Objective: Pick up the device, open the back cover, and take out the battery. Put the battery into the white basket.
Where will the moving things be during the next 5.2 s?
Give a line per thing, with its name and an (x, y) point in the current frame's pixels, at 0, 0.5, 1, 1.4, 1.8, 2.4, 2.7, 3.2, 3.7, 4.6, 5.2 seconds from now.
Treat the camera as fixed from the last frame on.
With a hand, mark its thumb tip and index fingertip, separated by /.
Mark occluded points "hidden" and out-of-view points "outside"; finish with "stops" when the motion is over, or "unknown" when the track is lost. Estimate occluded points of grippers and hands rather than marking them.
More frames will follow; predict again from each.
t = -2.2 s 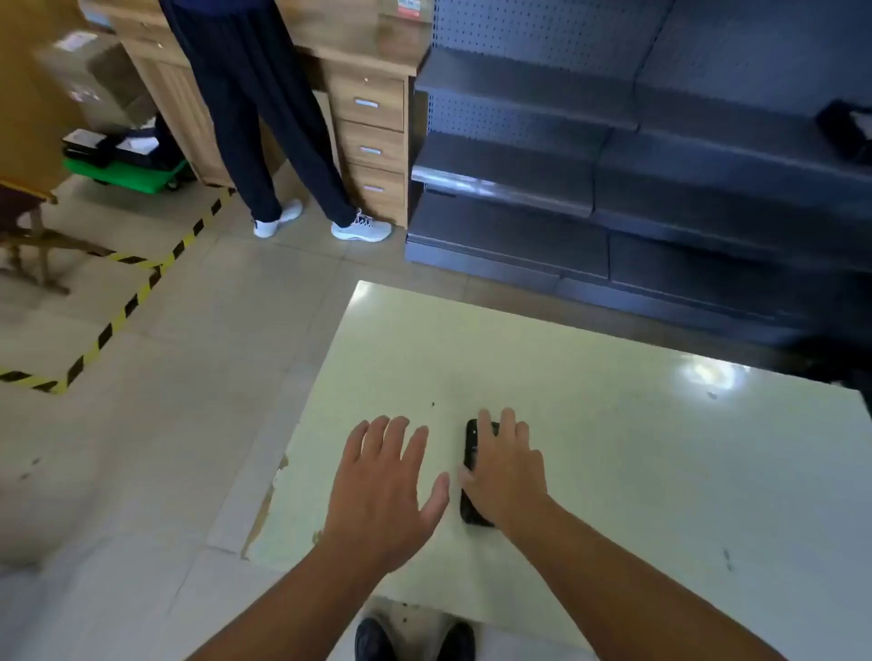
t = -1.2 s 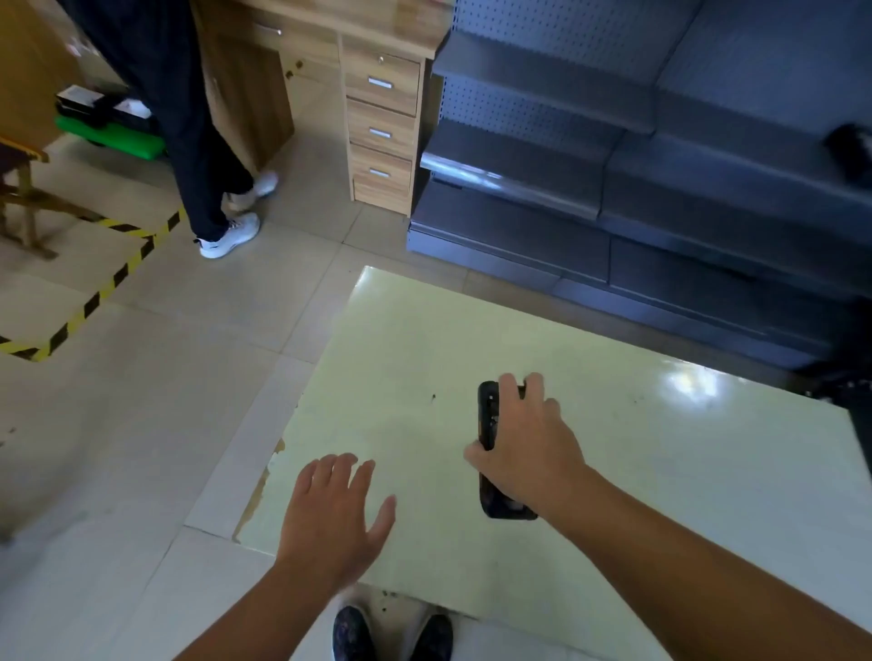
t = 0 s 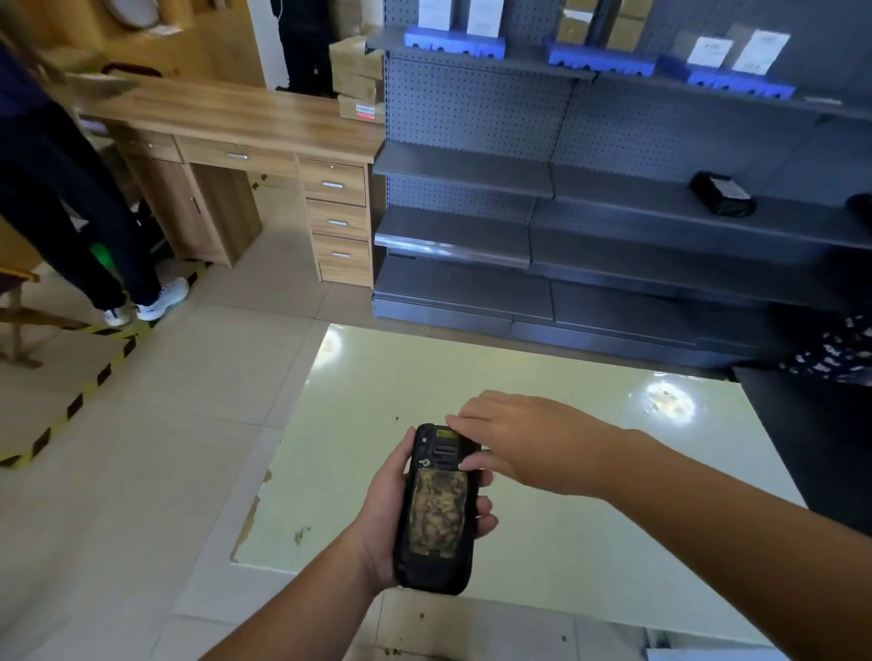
black handheld device: (437, 510) (440, 525) (442, 500) (446, 505) (441, 498) (443, 481) (437, 462) (429, 444) (424, 448) (402, 470) (403, 465)
mottled brown back cover: (437, 512) (440, 527) (441, 510) (447, 517) (441, 504) (448, 492) (443, 474) (441, 451) (437, 438) (500, 484) hidden
left hand: (433, 423)/(489, 460) (444, 436)/(503, 482) (425, 420)/(482, 454) (421, 424)/(476, 453) (411, 423)/(468, 447) (414, 413)/(472, 433) (410, 396)/(468, 410) (396, 389)/(453, 408) (394, 395)/(450, 408) (373, 415)/(428, 431) (376, 408)/(428, 441)
right hand: (456, 454)/(445, 423) (475, 462)/(466, 446) (415, 453)/(435, 428) (421, 444)/(438, 430) (424, 431)/(437, 404) (451, 435)/(451, 426) (443, 432)/(441, 402) (449, 396)/(445, 389) (406, 443)/(433, 393) (482, 478)/(505, 456) (404, 506)/(403, 443)

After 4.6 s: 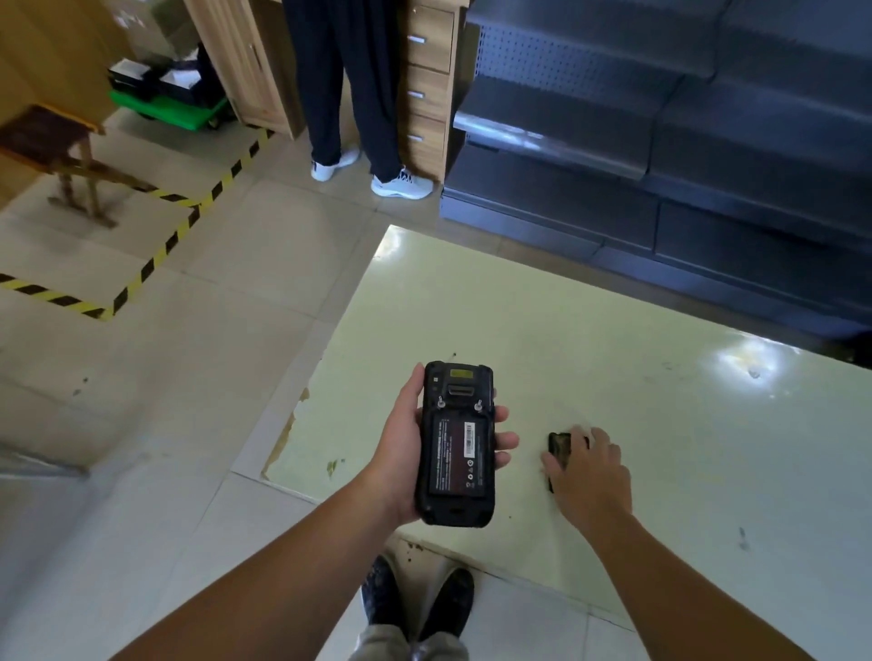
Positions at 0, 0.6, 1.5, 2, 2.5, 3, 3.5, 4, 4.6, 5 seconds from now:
black handheld device: (456, 444) (462, 452) (469, 462) (474, 460) (459, 444) (450, 452) stops
black labeled battery: (458, 455) (465, 461) (472, 467) (476, 506) (539, 519) (590, 485) (845, 572) outside outside outside
left hand: (428, 366)/(497, 398) (435, 366)/(498, 422) (432, 379)/(513, 427) (444, 383)/(507, 417) (486, 438)/(459, 383) (501, 434)/(467, 381) (793, 581)/(767, 506) outside outside outside
right hand: (546, 447)/(578, 425) (457, 521)/(466, 426) (467, 491)/(472, 463) (452, 535)/(473, 475) (519, 534)/(534, 476) (577, 496)/(591, 452) (831, 588)/(851, 554) outside outside outside

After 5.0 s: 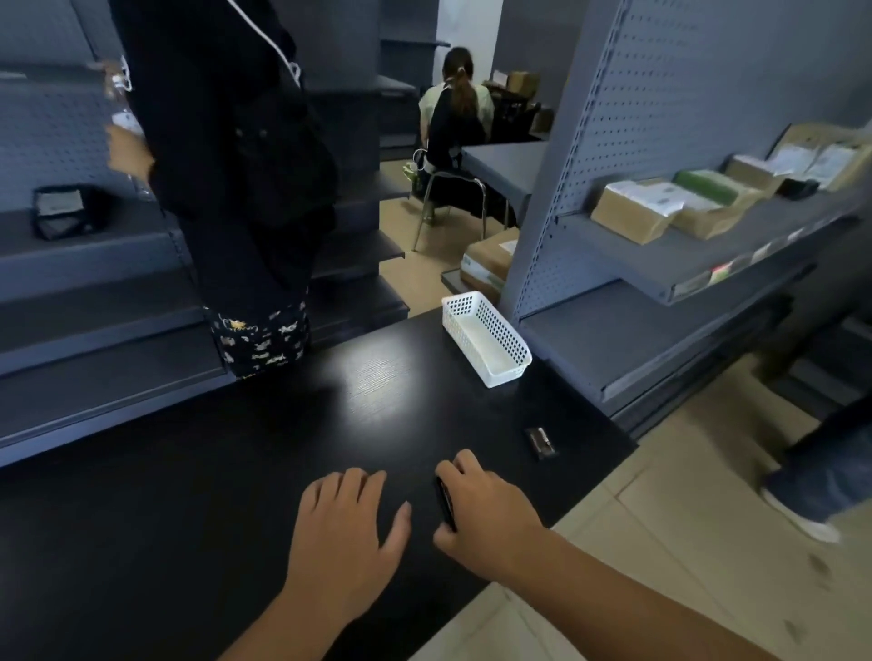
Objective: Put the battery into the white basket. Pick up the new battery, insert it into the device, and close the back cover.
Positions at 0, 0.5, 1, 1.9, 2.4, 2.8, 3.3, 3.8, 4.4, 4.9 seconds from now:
black labeled battery: (446, 503) (536, 402) (501, 347) (488, 354) (488, 354) (488, 354) hidden hidden hidden hidden
black battery with reddish label: (541, 442) (541, 442) (541, 442) (530, 427) (523, 417) (429, 461) outside hidden hidden hidden
left hand: (402, 512)/(377, 493) (499, 405)/(469, 404) (475, 368)/(450, 373) (464, 398)/(439, 412) (482, 443)/(450, 462) (382, 533)/(333, 534) outside unknown
right hand: (439, 521)/(440, 478) (533, 414)/(524, 385) (500, 357)/(498, 339) (538, 458)/(508, 423) (523, 429)/(498, 404) (431, 488)/(388, 456) outside unknown

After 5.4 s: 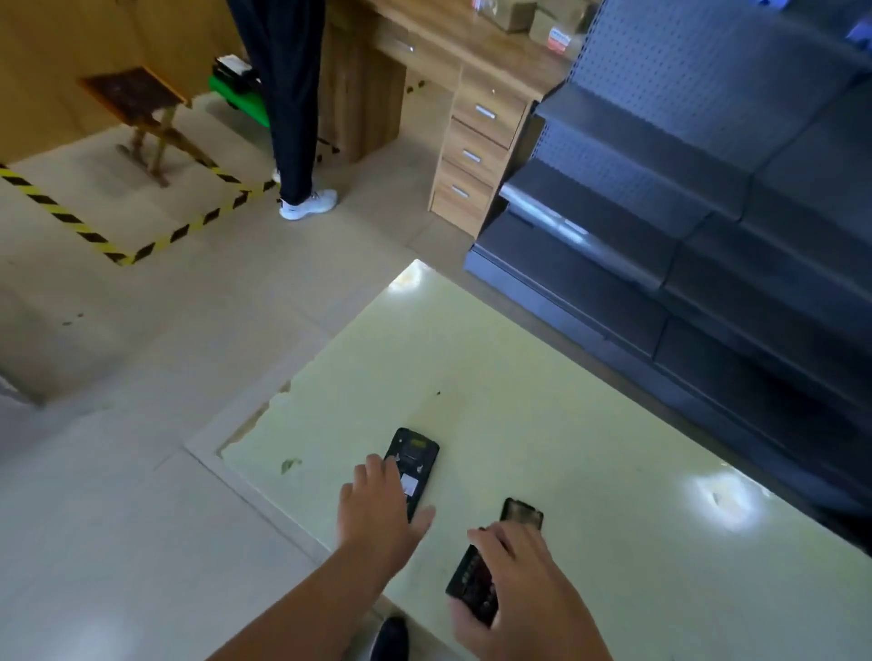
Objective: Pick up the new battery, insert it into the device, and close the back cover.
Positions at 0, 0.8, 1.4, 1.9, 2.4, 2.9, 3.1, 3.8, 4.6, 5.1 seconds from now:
black handheld device: (406, 477) (438, 518) (493, 491) (502, 527) (515, 534) (514, 526) (512, 504) (504, 507) (426, 482) (462, 471)
mottled brown back cover: (519, 521) hidden hidden hidden hidden hidden hidden hidden (516, 528) (513, 460)
black battery with reddish label: (476, 583) (498, 561) (492, 528) (514, 554) (518, 549) (519, 541) (517, 517) (505, 518) (427, 491) (462, 483)
left hand: (430, 494)/(389, 457) (478, 534)/(459, 488) (473, 445)/(532, 487) (494, 476)/(552, 535) (500, 465)/(565, 528) (505, 465)/(571, 526) (504, 444)/(569, 512) (487, 448)/(548, 503) (402, 427)/(461, 464) (433, 422)/(496, 453)
right hand: (458, 626)/(467, 562) (473, 596)/(486, 511) (466, 571)/(483, 502) (489, 583)/(581, 462) (501, 602)/(594, 464) (490, 567)/(587, 452) (493, 539)/(588, 436) (485, 525)/(569, 441) (503, 508)/(533, 504) (495, 436)/(525, 431)

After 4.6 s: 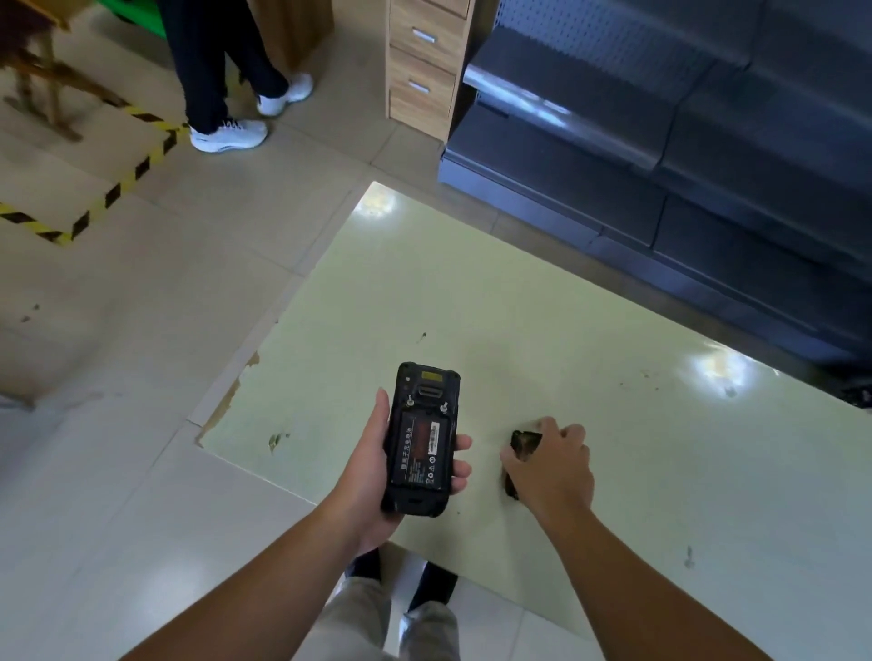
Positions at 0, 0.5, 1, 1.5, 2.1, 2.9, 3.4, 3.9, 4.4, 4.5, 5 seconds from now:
black handheld device: (421, 439) (457, 430) (486, 442) (516, 451) (535, 451) (550, 473) (525, 463) (518, 460) (521, 459) (524, 457) (532, 465)
mottled brown back cover: (525, 459) (507, 422) (511, 459) (551, 469) (571, 487) (555, 495) (521, 484) (516, 475) (521, 475) (523, 472) (530, 474)
black battery with reddish label: (422, 451) (457, 443) (471, 462) hidden hidden hidden hidden hidden hidden hidden hidden
left hand: (383, 389)/(456, 415) (413, 383)/(490, 403) (441, 382)/(527, 418) (459, 377)/(561, 434) (474, 370)/(591, 436) (544, 409)/(608, 447) (524, 417)/(552, 425) (513, 415)/(545, 430) (522, 410)/(524, 430) (519, 405)/(528, 426) (526, 427)/(538, 428)
right hand: (509, 443)/(540, 432) (482, 399)/(517, 386) (462, 453)/(504, 404) (497, 467)/(543, 413) (508, 495)/(565, 403) (509, 510)/(646, 341) (558, 435)/(530, 414) (548, 425)/(519, 435) (563, 421)/(539, 449) (566, 423)/(536, 439) (573, 432)/(543, 450)

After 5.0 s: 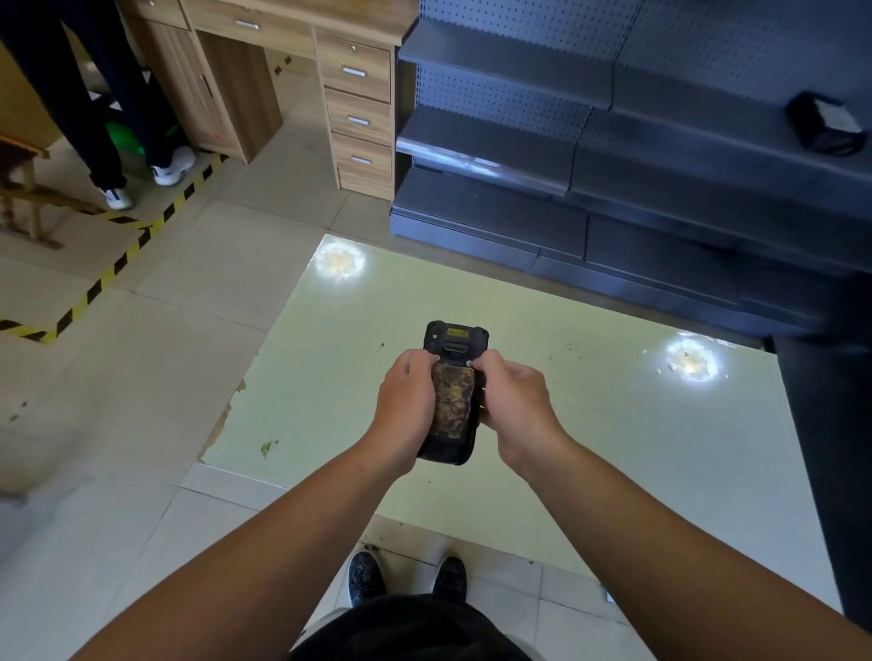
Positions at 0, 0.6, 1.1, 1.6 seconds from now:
black handheld device: (451, 393) (459, 402) (447, 408) (430, 417)
left hand: (434, 357)/(452, 367) (420, 344)/(469, 371) (398, 377)/(384, 369) (383, 388)/(369, 382)
right hand: (475, 364)/(463, 387) (423, 391)/(465, 345) (414, 399)/(454, 355) (408, 412)/(441, 374)

